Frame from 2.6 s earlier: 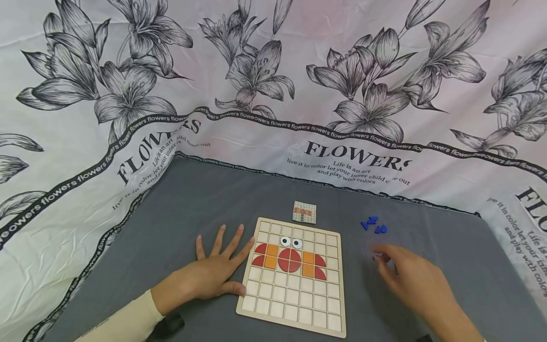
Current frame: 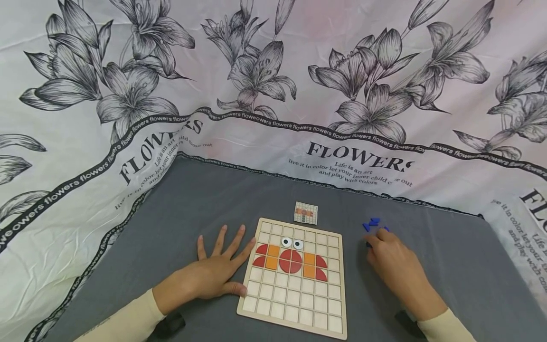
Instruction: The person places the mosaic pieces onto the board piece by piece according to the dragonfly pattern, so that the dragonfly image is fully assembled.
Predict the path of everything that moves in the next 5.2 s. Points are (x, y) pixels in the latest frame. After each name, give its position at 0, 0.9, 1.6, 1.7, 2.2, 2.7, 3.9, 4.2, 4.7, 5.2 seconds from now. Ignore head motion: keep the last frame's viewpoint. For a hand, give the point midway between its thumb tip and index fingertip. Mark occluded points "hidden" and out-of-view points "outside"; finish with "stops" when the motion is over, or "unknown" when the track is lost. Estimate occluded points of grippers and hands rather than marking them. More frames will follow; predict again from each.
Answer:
blue semicircle mosaic piece: (368, 244) (298, 275) (285, 279) stops
right hand: (372, 244) (299, 277) (286, 281) (285, 282) (285, 282) (287, 281) (366, 234) (371, 229) (370, 228) (368, 221)

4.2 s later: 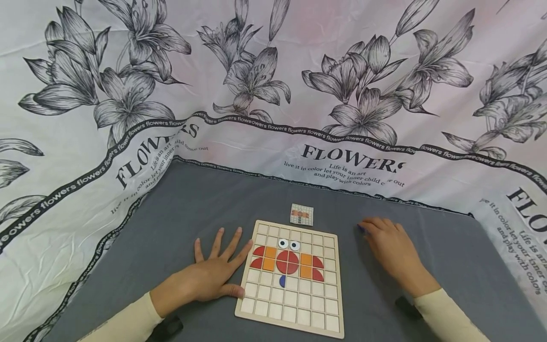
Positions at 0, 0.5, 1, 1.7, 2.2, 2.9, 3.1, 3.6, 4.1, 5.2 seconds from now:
blue semicircle mosaic piece: (361, 227) hidden hidden (349, 216) (323, 244) (288, 286) stops
right hand: (365, 229) (364, 228) (362, 221) (357, 216) (330, 241) (298, 285) (298, 285) (299, 293) (299, 292) (308, 282)

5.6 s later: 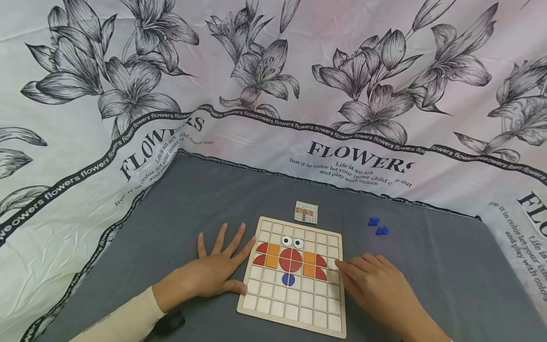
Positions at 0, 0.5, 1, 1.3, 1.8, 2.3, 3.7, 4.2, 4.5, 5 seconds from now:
blue semicircle mosaic piece: (373, 223) (373, 223) (373, 223) hidden hidden hidden (293, 287) (281, 298) stops
right hand: (342, 267) (375, 249) (378, 230) (373, 222) (373, 221) (379, 222) (300, 287) (289, 304) (289, 303) (291, 309)

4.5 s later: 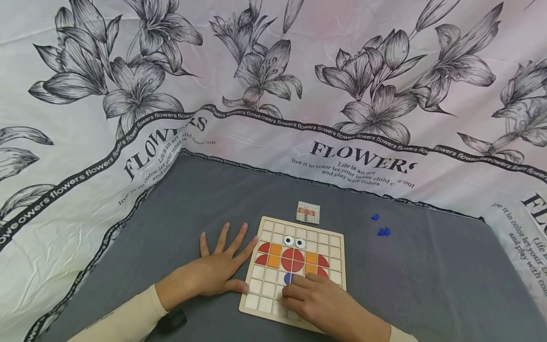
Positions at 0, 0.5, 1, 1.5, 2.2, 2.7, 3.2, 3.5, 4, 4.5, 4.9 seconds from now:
blue semicircle mosaic piece: (381, 233) (381, 233) (381, 233) (381, 233) (381, 233) (381, 233) (381, 233) (382, 233) (381, 228) (369, 227) (346, 247)
right hand: (291, 303) (293, 308) (293, 314) (322, 299) (359, 275) (373, 258) (386, 238) (384, 233) (384, 232) (372, 230) (351, 248)

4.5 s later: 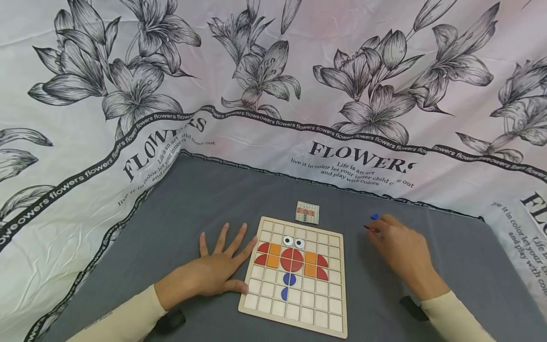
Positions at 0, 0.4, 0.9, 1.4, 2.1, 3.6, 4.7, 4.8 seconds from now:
blue semicircle mosaic piece: (368, 227) (345, 246) (313, 278) (297, 294) (290, 293) stops
right hand: (371, 229) (350, 248) (320, 281) (304, 301) (302, 298) (335, 274) (378, 218) (378, 217)

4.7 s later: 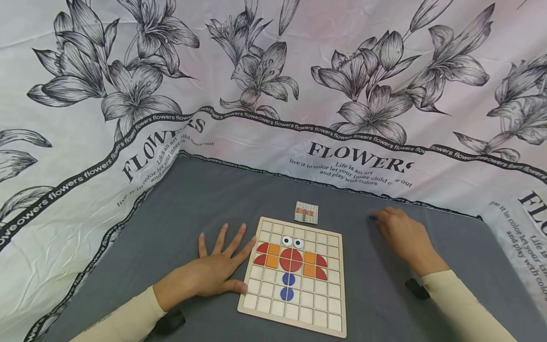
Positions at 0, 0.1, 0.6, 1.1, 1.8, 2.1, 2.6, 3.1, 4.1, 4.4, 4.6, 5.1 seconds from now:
blue semicircle mosaic piece: (373, 218) (373, 217) (372, 216) (373, 218) (318, 264) (294, 291) (279, 312) hidden hidden (280, 310) stops
right hand: (377, 218) (376, 216) (375, 215) (375, 216) (322, 258) (299, 287) (286, 312) (283, 318) (284, 329) (287, 330) (288, 330) (312, 301)

